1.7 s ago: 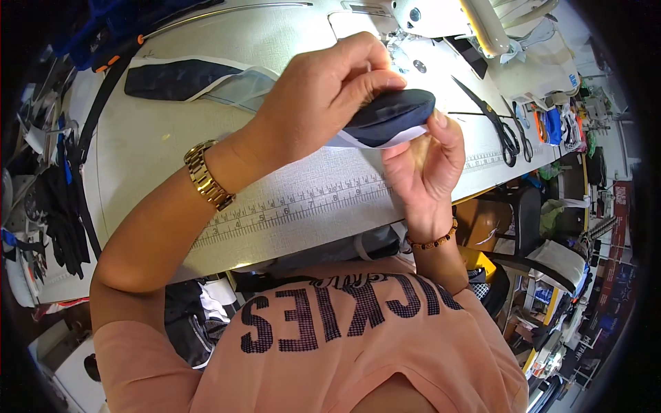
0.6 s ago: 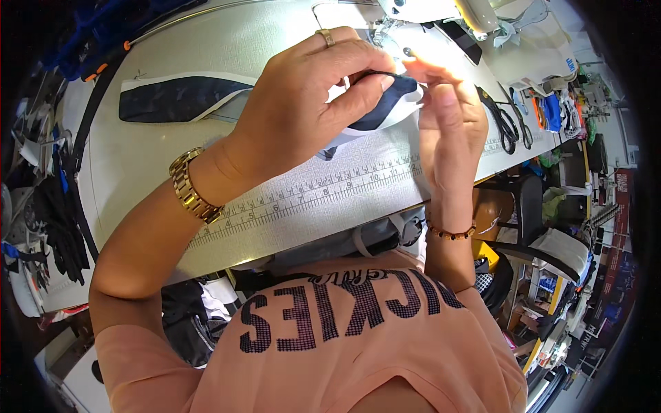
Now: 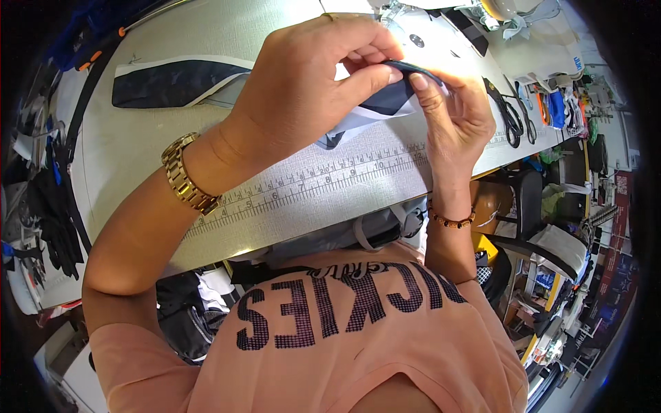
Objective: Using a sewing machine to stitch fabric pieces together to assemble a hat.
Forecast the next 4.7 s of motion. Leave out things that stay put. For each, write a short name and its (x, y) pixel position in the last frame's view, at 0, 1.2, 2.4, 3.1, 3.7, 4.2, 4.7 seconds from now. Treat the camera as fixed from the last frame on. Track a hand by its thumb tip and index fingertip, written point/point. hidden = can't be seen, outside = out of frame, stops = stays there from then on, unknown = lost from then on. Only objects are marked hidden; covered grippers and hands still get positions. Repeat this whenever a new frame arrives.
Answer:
navy fabric strip with white lining: (236, 88) (235, 66) (233, 81) (224, 90) (238, 97) stops
long screwdriver with orange and black handle: (157, 12) (157, 12) (157, 12) (157, 12) (157, 12) (188, 9) (223, 12)
left hand: (386, 74)/(390, 56) (352, 66)/(361, 64) (349, 109)/(361, 95) (341, 115)/(347, 101) (278, 16)/(279, 11) (130, 32)/(133, 27) (170, 28)/(166, 22)
right hand: (404, 80)/(415, 65) (435, 88)/(439, 82) (405, 89)/(388, 73) (412, 133)/(403, 110) (415, 127)/(408, 109) (402, 124)/(392, 96) (453, 132)/(450, 106)

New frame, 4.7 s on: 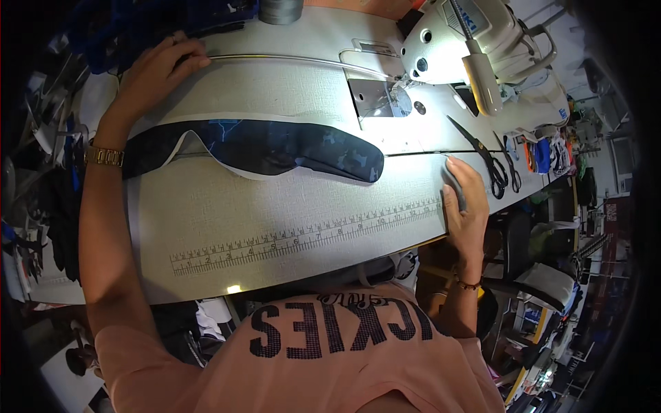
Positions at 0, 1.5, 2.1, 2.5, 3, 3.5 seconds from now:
long screwdriver with orange and black handle: (253, 57) (264, 56) (261, 55) (267, 60) stops
left hand: (201, 62)/(197, 53) (206, 70)/(197, 59) (205, 69)/(195, 63) (214, 71)/(201, 69) (214, 76)/(189, 82) (213, 76)/(192, 81)

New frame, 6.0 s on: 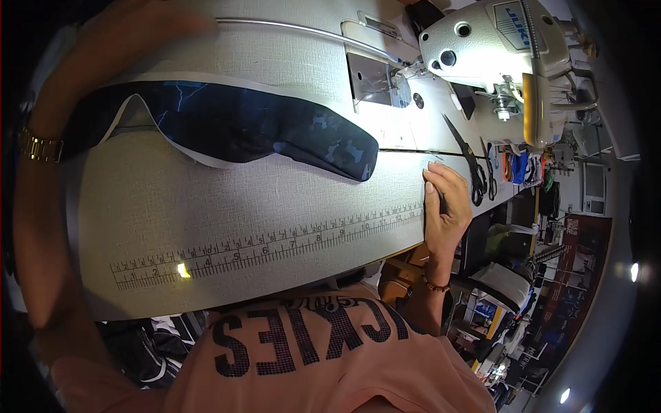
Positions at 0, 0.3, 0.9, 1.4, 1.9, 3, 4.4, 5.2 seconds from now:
long screwdriver with orange and black handle: (260, 22) (262, 27) (262, 13) (250, 23) (252, 24) (254, 37) outside outside
metal presser foot: (393, 82) (393, 82) (393, 82) (393, 82) (393, 82) (393, 82) (386, 68) (168, 358)
left hand: (184, 29)/(168, 25) (176, 38)/(160, 35) (177, 30)/(146, 35) (199, 32)/(162, 33) (177, 38)/(158, 32) (197, 38)/(157, 67) (388, 58)/(377, 53) (169, 364)/(154, 326)
right hand: (430, 183)/(427, 173) (429, 186)/(426, 175) (429, 185)/(426, 175) (431, 186)/(426, 174) (429, 184)/(426, 174) (426, 186)/(424, 174) (393, 71)/(381, 64) (396, 81)/(388, 68)

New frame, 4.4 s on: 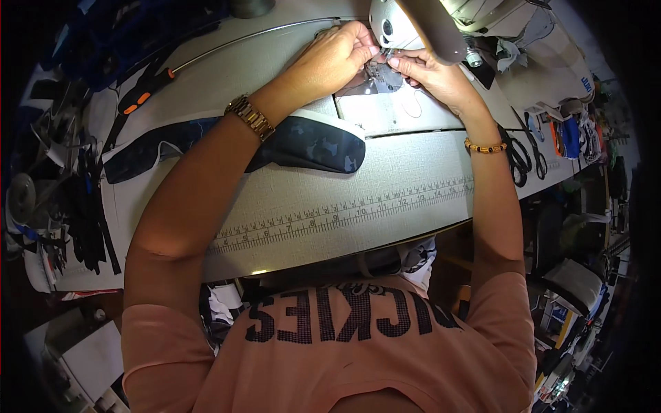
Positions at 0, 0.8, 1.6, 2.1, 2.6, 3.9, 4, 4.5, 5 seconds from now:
cream plastic tool drawer: hidden hidden (213, 247) (232, 255) (217, 277) (232, 293) stops
metal presser foot: (374, 62) (192, 308) hidden hidden (171, 287) (245, 307) (243, 307) (241, 310) hidden
left hand: (376, 52)/(369, 50) (186, 304)/(186, 282) (208, 252)/(211, 236) (204, 282)/(209, 272) (169, 291)/(168, 280) (239, 314)/(230, 306) (239, 314)/(229, 306) (238, 317)/(229, 309) (194, 304)/(188, 298)
right hand: (387, 62)/(381, 59) (397, 71)/(389, 60) (447, 156)/(431, 139) (273, 288)/(252, 283) (256, 291)/(233, 284) (242, 279)/(216, 275) (250, 286)/(225, 283) (225, 275)/(204, 270) (269, 254)/(249, 255)

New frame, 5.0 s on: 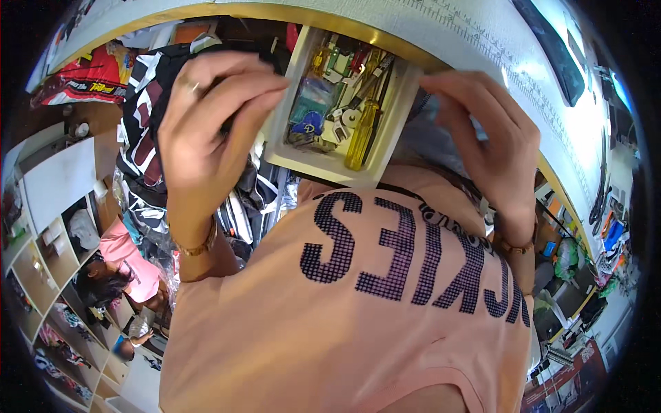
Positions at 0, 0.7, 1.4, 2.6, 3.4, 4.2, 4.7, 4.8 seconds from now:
cream plastic tool drawer: (339, 108) (339, 108) (363, 150) hidden hidden hidden hidden hidden
metal presser foot: hidden hidden (578, 123) (566, 61) (566, 65) (577, 77) stops
left hand: (273, 96)/(272, 81) (301, 81)/(301, 64) (420, 136)/(466, 116) (412, 29)/outside unknown
right hand: (447, 103)/(432, 83) (478, 136)/(464, 115) (575, 134)/(576, 95) (568, 59)/(565, 50) (569, 63)/(567, 55) (581, 81)/(581, 71) stops

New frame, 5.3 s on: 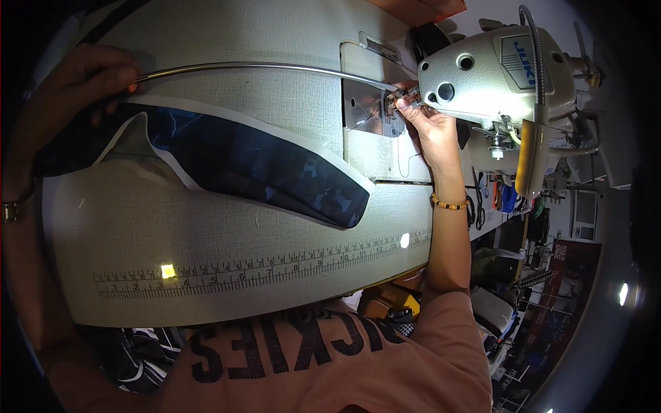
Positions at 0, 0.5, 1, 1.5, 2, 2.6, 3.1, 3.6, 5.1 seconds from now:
navy fabric strip with white lining: (215, 151) (215, 151) (215, 151) (215, 151) (215, 151) (215, 151) (215, 151) (215, 151) (231, 146)
long screwdriver with orange and black handle: (205, 66) (205, 64) (210, 46) (223, 36) (222, 33) (217, 33) (216, 28) (217, 18) (260, 7)
metal presser foot: (391, 104) (390, 103) (390, 103) (393, 104) (393, 104) (389, 102) (390, 101) (389, 103) (411, 123)
left hand: (131, 79)/(127, 95) (134, 77)/(131, 85) (117, 76)/(133, 36) (125, 53)/(137, 13) (126, 46)/(138, 8) (120, 51)/(129, 15) (118, 48)/(129, 17) (114, 38)/(130, 7) (392, 188)/(369, 163)
right hand: (397, 105)/(398, 89) (396, 104)/(398, 89) (397, 103)/(399, 88) (397, 102)/(401, 86) (397, 102)/(401, 87) (395, 102)/(397, 89) (395, 98)/(398, 86) (393, 97)/(393, 86) (391, 166)/(402, 153)

